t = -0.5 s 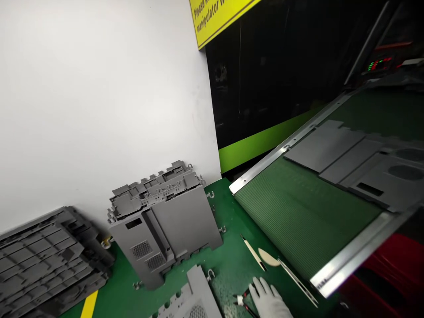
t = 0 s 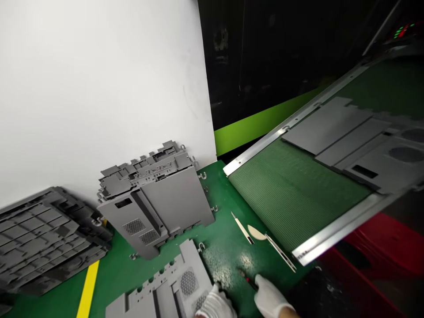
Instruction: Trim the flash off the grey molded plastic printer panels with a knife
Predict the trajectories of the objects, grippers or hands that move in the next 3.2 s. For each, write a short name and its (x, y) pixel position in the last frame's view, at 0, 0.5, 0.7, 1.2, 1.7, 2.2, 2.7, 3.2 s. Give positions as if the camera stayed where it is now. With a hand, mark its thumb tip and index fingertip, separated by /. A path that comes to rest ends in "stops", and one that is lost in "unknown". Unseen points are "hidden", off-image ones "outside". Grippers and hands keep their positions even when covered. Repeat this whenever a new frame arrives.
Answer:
grey molded plastic printer panel: (162, 296) (196, 309) (201, 305) (196, 311) (189, 315) (180, 307) (194, 317) (188, 312)
black and red side cutters: (248, 279) outside outside outside outside outside (237, 292) (211, 261)
right hand: (261, 300)/(251, 285) outside outside outside outside outside (233, 295)/(239, 307) (209, 261)/(215, 271)

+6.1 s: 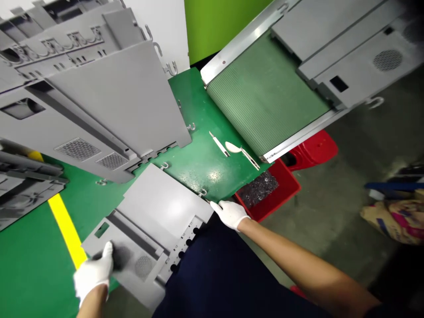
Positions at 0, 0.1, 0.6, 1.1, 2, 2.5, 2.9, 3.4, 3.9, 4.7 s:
right hand: (212, 203)/(220, 213) (209, 201)/(217, 210) (208, 199)/(217, 207) (207, 198)/(215, 206) (206, 204)/(214, 207) (205, 205)/(212, 209) (201, 202)/(212, 205) (202, 201)/(213, 204) (203, 202)/(213, 207) (211, 208)/(219, 215)

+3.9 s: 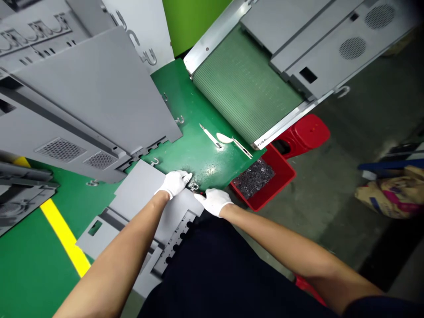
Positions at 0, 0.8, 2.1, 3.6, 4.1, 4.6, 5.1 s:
grey molded plastic printer panel: (139, 226) (141, 225) (143, 225) (144, 225) (146, 227) (141, 223) (152, 222)
black and red side cutters: (201, 193) (203, 198) (200, 193) (202, 195) (200, 194) (219, 193) (219, 188)
left hand: (194, 175)/(188, 184) (202, 188)/(190, 191) (198, 184)/(195, 189) (198, 187)/(193, 191) (198, 187)/(193, 191) (223, 173)/(223, 175) unknown
right hand: (196, 194)/(208, 198) (205, 200)/(214, 206) (197, 196)/(208, 200) (199, 198)/(208, 201) (197, 199)/(209, 200) (221, 193)/(223, 208) (220, 188)/(221, 204)

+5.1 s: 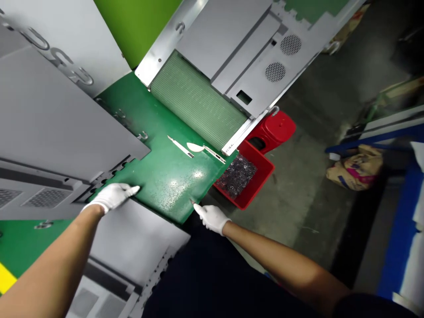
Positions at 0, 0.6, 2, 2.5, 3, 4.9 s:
grey molded plastic printer panel: (115, 266) (131, 258) (124, 265) (126, 270) stops
black and red side cutters: (195, 204) (145, 205) (143, 205) (144, 204) (145, 204) hidden
right hand: (195, 204)/(199, 220) (141, 206)/(157, 213) (138, 210)/(153, 212) (137, 207)/(153, 213) (139, 210)/(154, 212) unknown

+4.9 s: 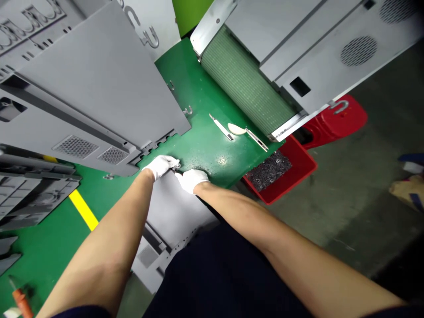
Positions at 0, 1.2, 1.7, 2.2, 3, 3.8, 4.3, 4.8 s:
grey molded plastic printer panel: (167, 223) hidden hidden outside outside outside outside outside
cream-handled trimming knife: (222, 127) (222, 127) (211, 123) (200, 150) outside hidden hidden hidden
black and red side cutters: hidden (226, 173) (213, 169) stops

